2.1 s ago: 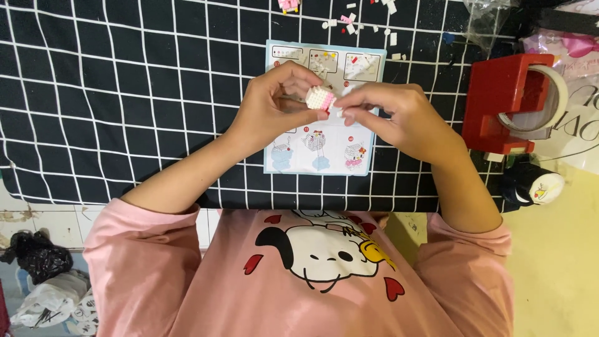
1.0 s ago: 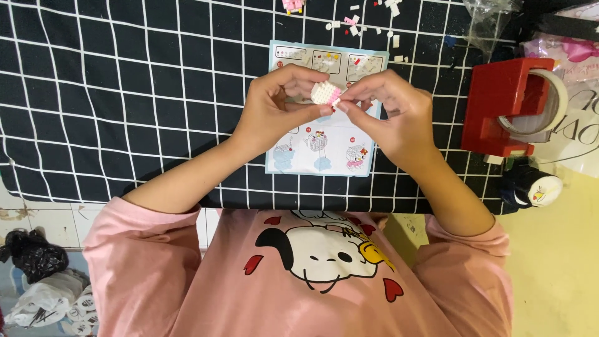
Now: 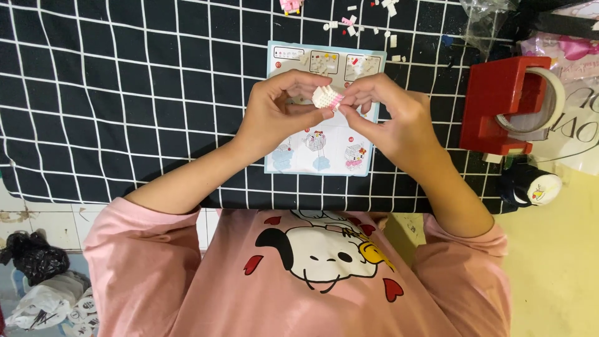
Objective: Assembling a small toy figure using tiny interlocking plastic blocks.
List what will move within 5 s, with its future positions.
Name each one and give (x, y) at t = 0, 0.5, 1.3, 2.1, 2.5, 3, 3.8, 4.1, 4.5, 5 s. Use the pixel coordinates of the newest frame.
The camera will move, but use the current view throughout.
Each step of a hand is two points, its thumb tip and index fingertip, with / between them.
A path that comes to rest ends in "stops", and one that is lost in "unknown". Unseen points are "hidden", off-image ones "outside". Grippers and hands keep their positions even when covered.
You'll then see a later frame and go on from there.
white and pink block figure: (327, 97) (322, 94) (319, 92) (317, 95) (317, 94) (317, 95) (320, 88) (322, 92) (331, 96) (341, 91)
left hand: (329, 115)/(327, 83) (329, 108)/(324, 77) (328, 109)/(316, 81) (327, 109)/(312, 86) (328, 107)/(310, 84) (327, 107)/(311, 86) (329, 103)/(318, 57) (325, 110)/(312, 85) (340, 124)/(326, 78) (347, 112)/(342, 78)
right hand: (344, 104)/(344, 94) (342, 106)/(343, 97) (334, 108)/(346, 88) (333, 108)/(340, 96) (333, 104)/(336, 94) (332, 105)/(336, 85) (332, 104)/(335, 84) (340, 110)/(336, 85) (348, 104)/(348, 86) (355, 100)/(359, 83)

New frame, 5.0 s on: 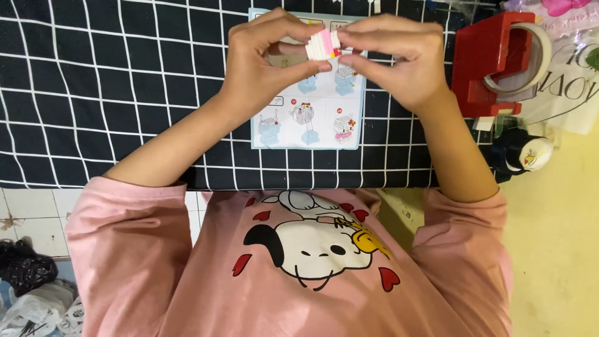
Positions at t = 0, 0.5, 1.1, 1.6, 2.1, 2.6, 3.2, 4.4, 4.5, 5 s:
white and pink block figure: (323, 46) (322, 85) (322, 81) stops
left hand: (331, 69)/(324, 30) (326, 108)/(323, 76) (311, 83)/(275, 88) (293, 39)/(274, 37) (317, 98)/(305, 55) (323, 90)/(311, 66) stops
right hand: (339, 59)/(342, 37) (331, 100)/(334, 82) (418, 19)/(416, 15) (419, 43)/(389, 53) (363, 36)/(362, 30) (366, 38)/(367, 35) (362, 45)/(364, 45) (363, 40)/(364, 37) stops

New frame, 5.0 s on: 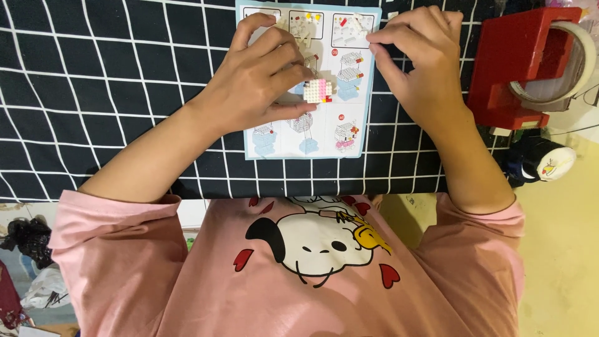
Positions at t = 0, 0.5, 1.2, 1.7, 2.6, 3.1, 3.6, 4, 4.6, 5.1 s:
tiny red brick: (343, 22) (343, 22) (343, 22) (340, 45) (324, 101) (324, 101) (327, 98) (330, 95) (329, 94) (329, 100)
left hand: (323, 102)/(307, 74) (324, 101)/(308, 75) (297, 47)/(288, 32) (326, 116)/(322, 75) (328, 97)/(318, 79) (326, 96)/(316, 83) (327, 96)/(316, 83) (331, 109)/(312, 83) (328, 107)/(312, 80) (330, 103)/(312, 87)
right hand: (371, 40)/(372, 37) (369, 42)/(370, 38) (366, 30)/(367, 27) (344, 35)/(348, 40) (324, 100)/(331, 100) (324, 99)/(329, 100) (328, 103)/(325, 99) (392, 39)/(391, 29) (373, 45)/(368, 39) (378, 36)/(373, 35)

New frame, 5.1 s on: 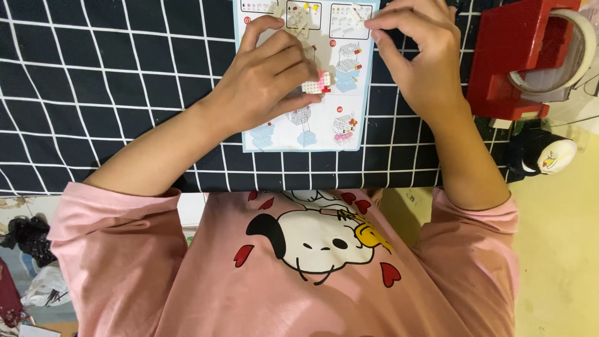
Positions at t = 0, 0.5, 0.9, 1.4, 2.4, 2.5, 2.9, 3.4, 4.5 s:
tiny yellow brick: (315, 7) (315, 7) (315, 7) (315, 7) (356, 36) (360, 39) (377, 51) (373, 51) (335, 80)
left hand: (328, 93)/(309, 76) (328, 93)/(308, 76) (326, 86)/(307, 76) (314, 74)/(298, 57) (324, 95)/(323, 68) (323, 94)/(324, 66) (317, 88)/(324, 62) (323, 89)/(320, 62) (318, 92)/(315, 63)
right hand: (376, 25)/(370, 23) (370, 24)/(368, 19) (365, 25)/(367, 19) (357, 5)/outside (335, 87)/(328, 84) (337, 87)/(332, 84) (381, 46)/(380, 44) (372, 49)/(371, 49) (338, 83)/(336, 77)

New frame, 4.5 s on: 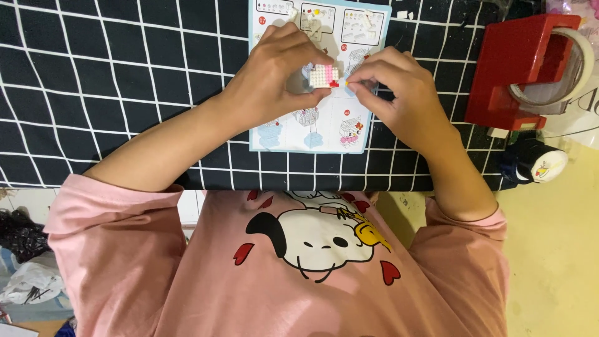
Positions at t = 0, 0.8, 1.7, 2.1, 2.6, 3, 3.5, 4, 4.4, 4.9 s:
tiny yellow brick: (347, 83) (435, 39) (341, 78) (339, 79) (335, 82) (334, 84) (336, 84) stops
right hand: (351, 86)/(349, 80) (438, 35)/(442, 41) (346, 82)/(342, 77) (344, 81)/(346, 81) (339, 85)/(344, 71) (336, 89)/(347, 65) (337, 87)/(354, 67) (346, 83)/(358, 59) (342, 86)/(351, 64) (339, 93)/(353, 70)

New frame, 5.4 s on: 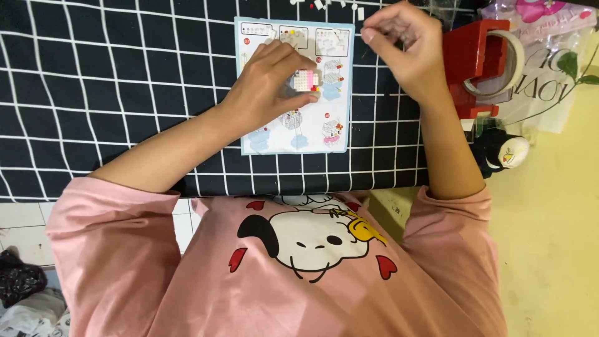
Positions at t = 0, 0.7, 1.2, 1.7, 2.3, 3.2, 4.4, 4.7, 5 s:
left hand: (318, 100)/(312, 71) (285, 67)/(281, 45) (297, 80)/(296, 57) (305, 95)/(299, 60) (294, 57)/(287, 42) (323, 88)/(311, 70) (320, 92)/(311, 66) (315, 89)/(310, 70) (314, 92)/(312, 72)
right hand: (365, 30)/(366, 26) (346, 47)/(341, 27) (345, 47)/(342, 26) (346, 56)/(344, 44) (312, 54)/(305, 48) (320, 35)/(307, 28) (338, 100)/(336, 91) (337, 99)/(334, 90) (334, 95)/(332, 91)

